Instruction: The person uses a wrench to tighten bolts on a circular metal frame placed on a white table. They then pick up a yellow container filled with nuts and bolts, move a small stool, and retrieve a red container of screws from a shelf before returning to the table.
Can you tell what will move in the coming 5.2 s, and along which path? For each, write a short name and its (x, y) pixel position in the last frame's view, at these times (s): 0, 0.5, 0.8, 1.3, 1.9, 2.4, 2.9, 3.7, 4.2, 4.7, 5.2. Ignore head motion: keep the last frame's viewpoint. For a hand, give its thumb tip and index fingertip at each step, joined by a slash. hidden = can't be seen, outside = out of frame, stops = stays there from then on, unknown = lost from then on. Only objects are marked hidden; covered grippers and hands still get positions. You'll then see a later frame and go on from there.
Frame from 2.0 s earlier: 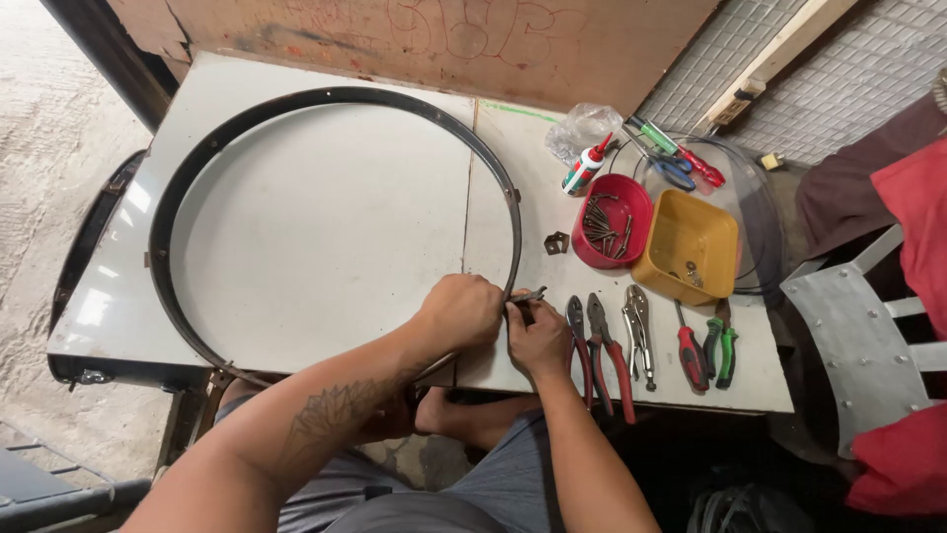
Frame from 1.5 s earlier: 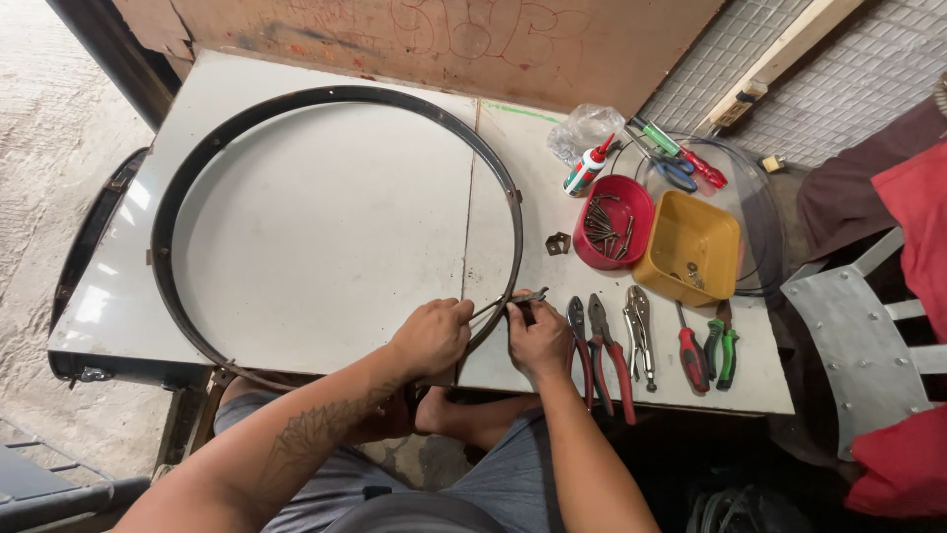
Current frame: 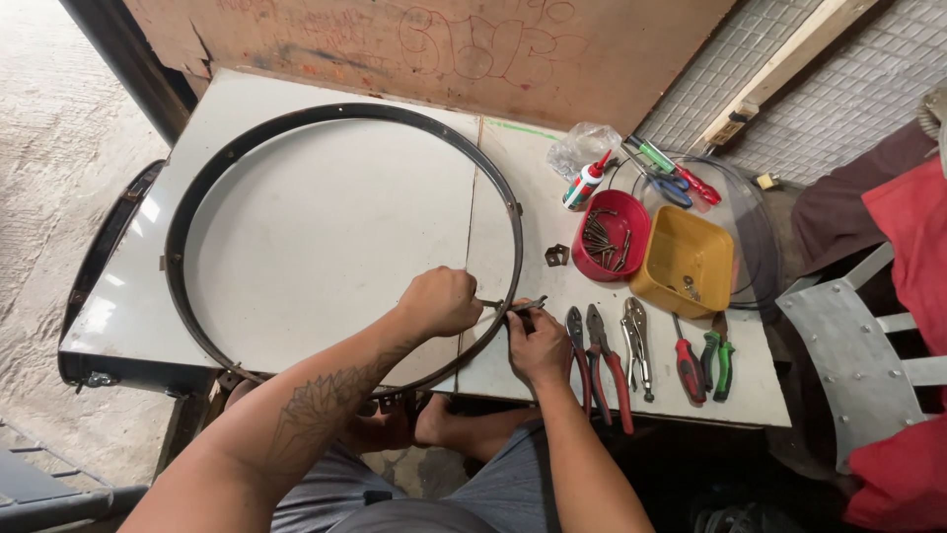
silver wrench: (487, 303) (476, 318) (470, 326) (461, 338) (465, 316) (466, 287) (491, 339) (430, 367) (389, 386) (404, 381) (415, 345)
black circular metal frame: (343, 252) (343, 252) (343, 252) (343, 252) (343, 252) (343, 252) (343, 251) (356, 247) (366, 236) (364, 236) (359, 242)
dark metal wrench: (528, 305) (533, 303) (530, 305) (530, 305) (530, 306) (531, 306) (539, 318) (552, 320) (547, 325) (531, 329) (528, 326)
left hand: (467, 302)/(458, 308) (504, 303)/(495, 305) (487, 319)/(479, 315) (445, 352)/(434, 351) (443, 325)/(438, 320) (463, 299)/(448, 295) (474, 354)/(467, 356) (350, 392)/(349, 398) (373, 393)/(350, 399) (393, 392)/(373, 395) (411, 360)/(388, 369)
right hand: (511, 314)/(516, 305) (516, 314)/(518, 304) (513, 313)/(517, 304) (511, 311)/(519, 308) (511, 315)/(519, 307) (514, 314)/(519, 308) (519, 317)/(517, 310) (535, 322)/(539, 314) (529, 320)/(535, 315) (517, 322)/(527, 310) (515, 320)/(523, 310)

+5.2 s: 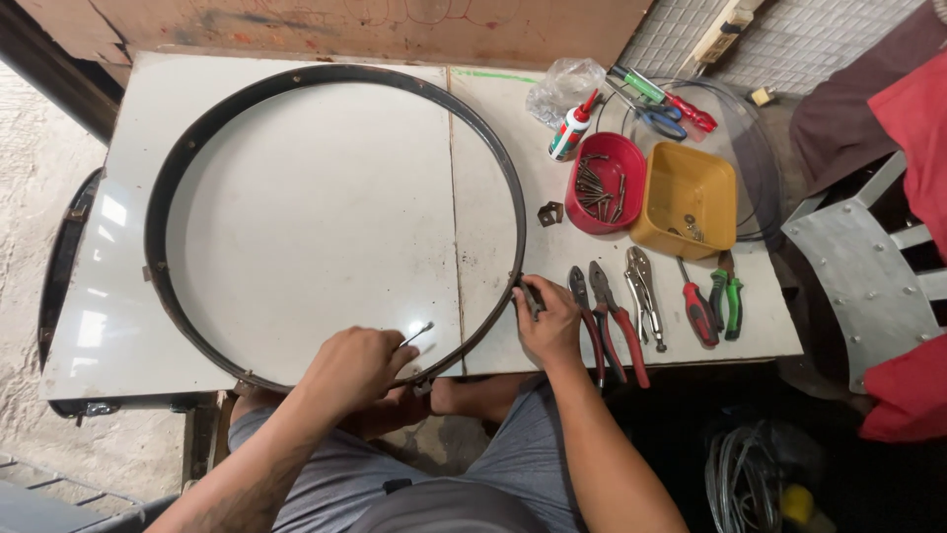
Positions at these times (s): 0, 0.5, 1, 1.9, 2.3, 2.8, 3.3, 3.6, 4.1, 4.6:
silver wrench: (414, 336) (466, 331) (466, 334) (485, 327) (482, 277) (503, 272) (498, 279) (495, 284) (490, 291) (500, 248)
dark metal wrench: (530, 296) (531, 294) (499, 322) stops
left hand: (412, 353)/(390, 365) (468, 347)/(449, 344) (465, 351)/(451, 347) (479, 346)/(466, 341) (467, 296)/(460, 300) (482, 272)/(476, 278) (508, 253)/(506, 258) (517, 262)/(513, 266) (460, 310)/(459, 310) (511, 265)/(493, 273)

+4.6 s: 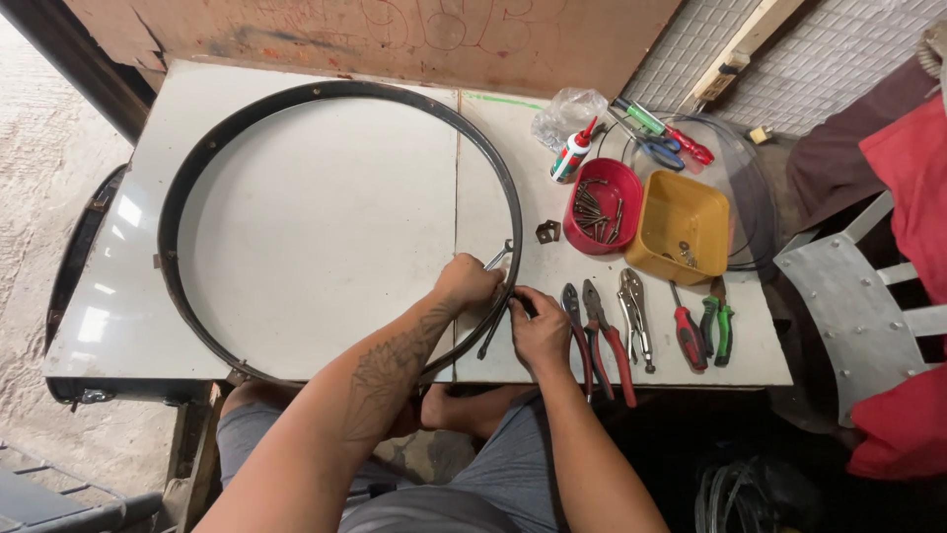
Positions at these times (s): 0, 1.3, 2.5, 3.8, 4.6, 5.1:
silver wrench: (496, 259) (488, 285) (485, 297) (485, 302) (493, 288) (490, 294)
left hand: (504, 276)/(488, 283) (470, 282)/(461, 290) (456, 313)/(455, 314) (458, 316)/(458, 323) (470, 295)/(464, 293) (486, 292)/(484, 295)

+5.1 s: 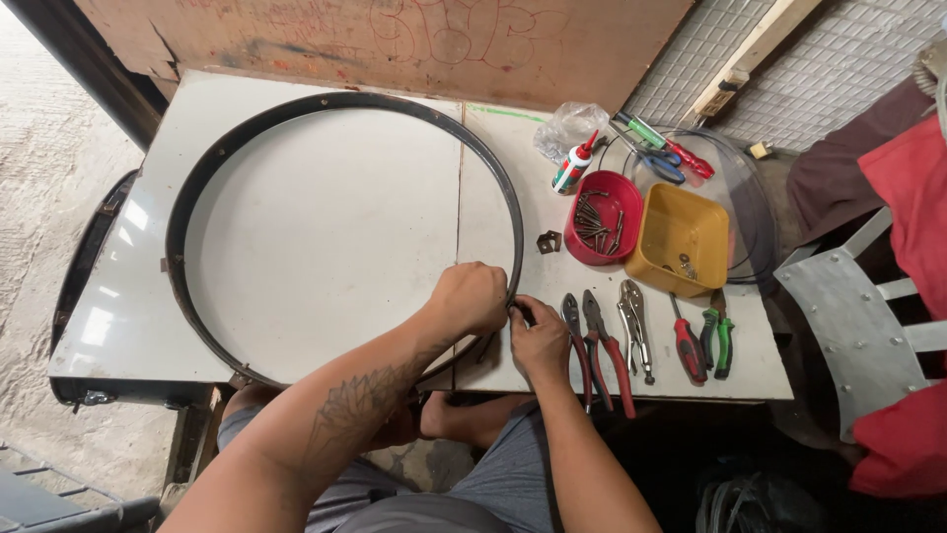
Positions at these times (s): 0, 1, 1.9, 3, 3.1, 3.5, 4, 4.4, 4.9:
silver wrench: (492, 304) (486, 315) (493, 262) (524, 238) (521, 249) (505, 282) (485, 324) (466, 315) (490, 278)
left hand: (488, 301)/(486, 304) (465, 326)/(456, 332) (503, 268)/(490, 272) (524, 255)/(513, 257) (522, 262)/(510, 266) (497, 313)/(484, 314) (464, 362)/(467, 340) (458, 331)/(446, 332) (501, 283)/(481, 286)

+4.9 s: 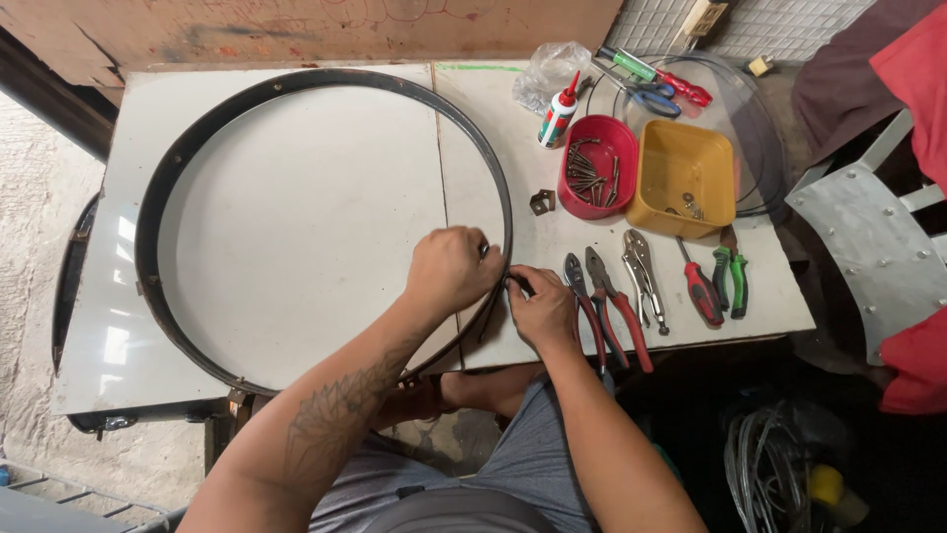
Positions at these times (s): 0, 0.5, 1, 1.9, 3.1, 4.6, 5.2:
silver wrench: (484, 250) hidden hidden (466, 295) (495, 278) hidden (488, 293)
left hand: (496, 254)/(477, 260) (521, 233)/(505, 241) (510, 267)/(500, 271) (460, 302)/(446, 312) (498, 304)/(482, 303) (512, 250)/(494, 261) (479, 327)/(464, 328)

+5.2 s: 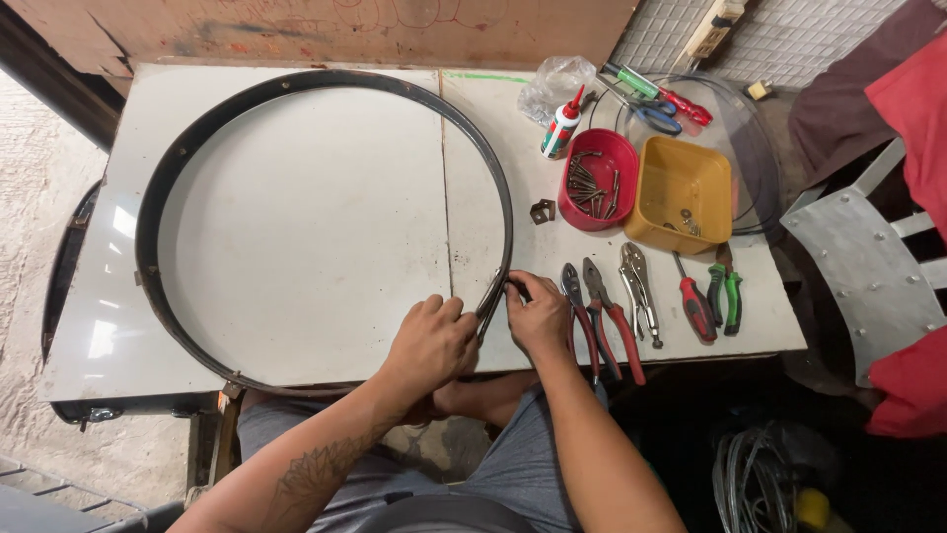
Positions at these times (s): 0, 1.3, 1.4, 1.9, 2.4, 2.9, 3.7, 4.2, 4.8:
silver wrench: (487, 299) hidden hidden (491, 290) (465, 298) hidden hidden (480, 301) (488, 274)
left hand: (476, 332)/(462, 332) (519, 236)/(500, 244) (517, 251)/(498, 259) (481, 325)/(469, 323) (446, 320)/(438, 327) (486, 260)/(470, 266) (489, 300)/(483, 296) (462, 341)/(454, 328) (478, 277)/(462, 289)

